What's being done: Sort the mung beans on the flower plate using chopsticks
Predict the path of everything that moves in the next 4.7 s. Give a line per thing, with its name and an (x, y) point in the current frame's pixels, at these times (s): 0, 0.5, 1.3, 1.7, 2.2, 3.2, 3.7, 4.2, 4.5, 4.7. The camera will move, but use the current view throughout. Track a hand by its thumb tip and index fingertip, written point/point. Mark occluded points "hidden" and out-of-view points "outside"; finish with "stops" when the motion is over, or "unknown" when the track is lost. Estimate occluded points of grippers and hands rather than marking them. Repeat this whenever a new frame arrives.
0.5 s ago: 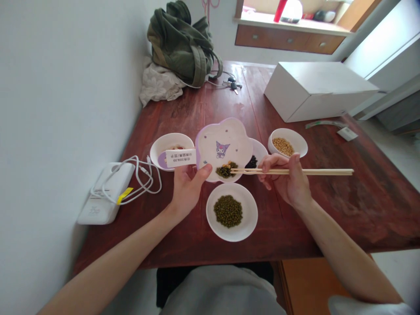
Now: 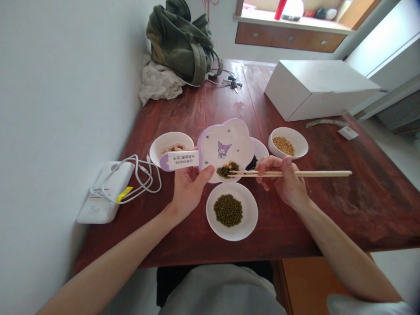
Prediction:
pair of wooden chopsticks: (289, 174) (291, 175) (289, 172) (285, 175) (284, 176) (286, 174) (285, 182) stops
right hand: (289, 155)/(260, 178) (289, 157)/(259, 180) (297, 151)/(263, 175) (289, 156)/(258, 177) (284, 158)/(257, 177) (290, 156)/(260, 177) (277, 167)/(253, 182) (280, 164)/(256, 183) stops

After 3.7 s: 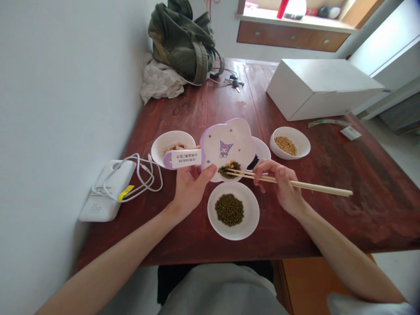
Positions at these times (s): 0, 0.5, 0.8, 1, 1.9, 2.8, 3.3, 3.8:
pair of wooden chopsticks: (287, 182) (288, 180) (288, 179) (287, 179) (286, 180) (285, 184) (286, 183) (297, 180)
right hand: (279, 167)/(255, 181) (282, 163)/(257, 182) (287, 162)/(257, 179) (284, 163)/(256, 179) (282, 165)/(257, 182) (276, 170)/(254, 182) (277, 169)/(254, 180) (303, 163)/(269, 175)

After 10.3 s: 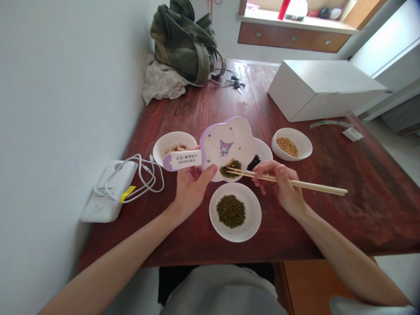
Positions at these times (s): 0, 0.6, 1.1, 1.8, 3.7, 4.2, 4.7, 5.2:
pair of wooden chopsticks: (285, 180) (286, 177) (282, 189) (281, 190) (286, 189) (285, 188) (290, 187) (325, 170)
right hand: (279, 165)/(256, 178) (288, 160)/(262, 173) (275, 180)/(253, 183) (274, 182)/(253, 184) (279, 178)/(256, 184) (277, 177)/(255, 184) (288, 177)/(261, 184) (348, 151)/(300, 158)

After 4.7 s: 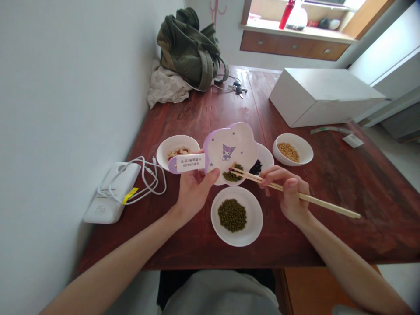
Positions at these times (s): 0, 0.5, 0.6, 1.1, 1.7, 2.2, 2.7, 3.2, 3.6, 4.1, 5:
purple-rimmed flower-shaped plate: (230, 154) (228, 153) (229, 153) (234, 164) (236, 169) stops
pair of wooden chopsticks: (291, 192) (326, 175) (328, 184) (294, 200) (296, 208) (292, 210) (295, 212) (296, 213) (304, 209) (299, 212) (298, 202)
left hand: (223, 166)/(212, 145) (221, 165)/(210, 143) (221, 165)/(210, 144) (212, 169)/(209, 163) (214, 171)/(209, 157) (215, 173)/(213, 156) (213, 171)/(212, 160) (208, 173)/(211, 162) (207, 175)/(210, 166) (208, 176)/(211, 165) (211, 178)/(212, 167)
right hand: (290, 182)/(263, 188) (348, 158)/(302, 163) (353, 172)/(299, 177) (271, 204)/(270, 196) (267, 212)/(267, 209) (261, 210)/(265, 208) (263, 215)/(265, 212) (266, 216)/(268, 214) (281, 212)/(277, 209) (271, 217)/(269, 213) (285, 212)/(267, 207)

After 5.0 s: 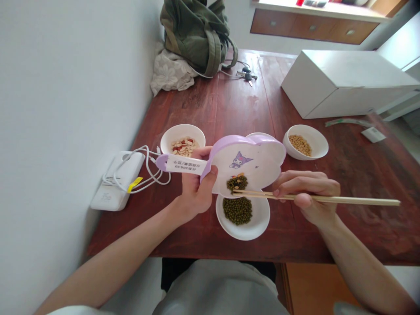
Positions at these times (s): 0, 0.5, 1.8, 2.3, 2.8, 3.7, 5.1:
purple-rimmed flower-shaped plate: (244, 164) (242, 162) (231, 140) (231, 143) (230, 145) (228, 147) hidden
pair of wooden chopsticks: (314, 198) (314, 201) (303, 184) (301, 185) (302, 189) (307, 191) (339, 192)
left hand: (216, 170)/(218, 158) (216, 169)/(215, 153) (215, 152)/(214, 163) (217, 151)/(221, 159) unknown
right hand: (298, 208)/(276, 202) (296, 203)/(275, 203) (316, 179)/(272, 172) (313, 179)/(269, 176) (311, 183)/(267, 179) (330, 184)/(273, 181) (296, 194)/(279, 183)

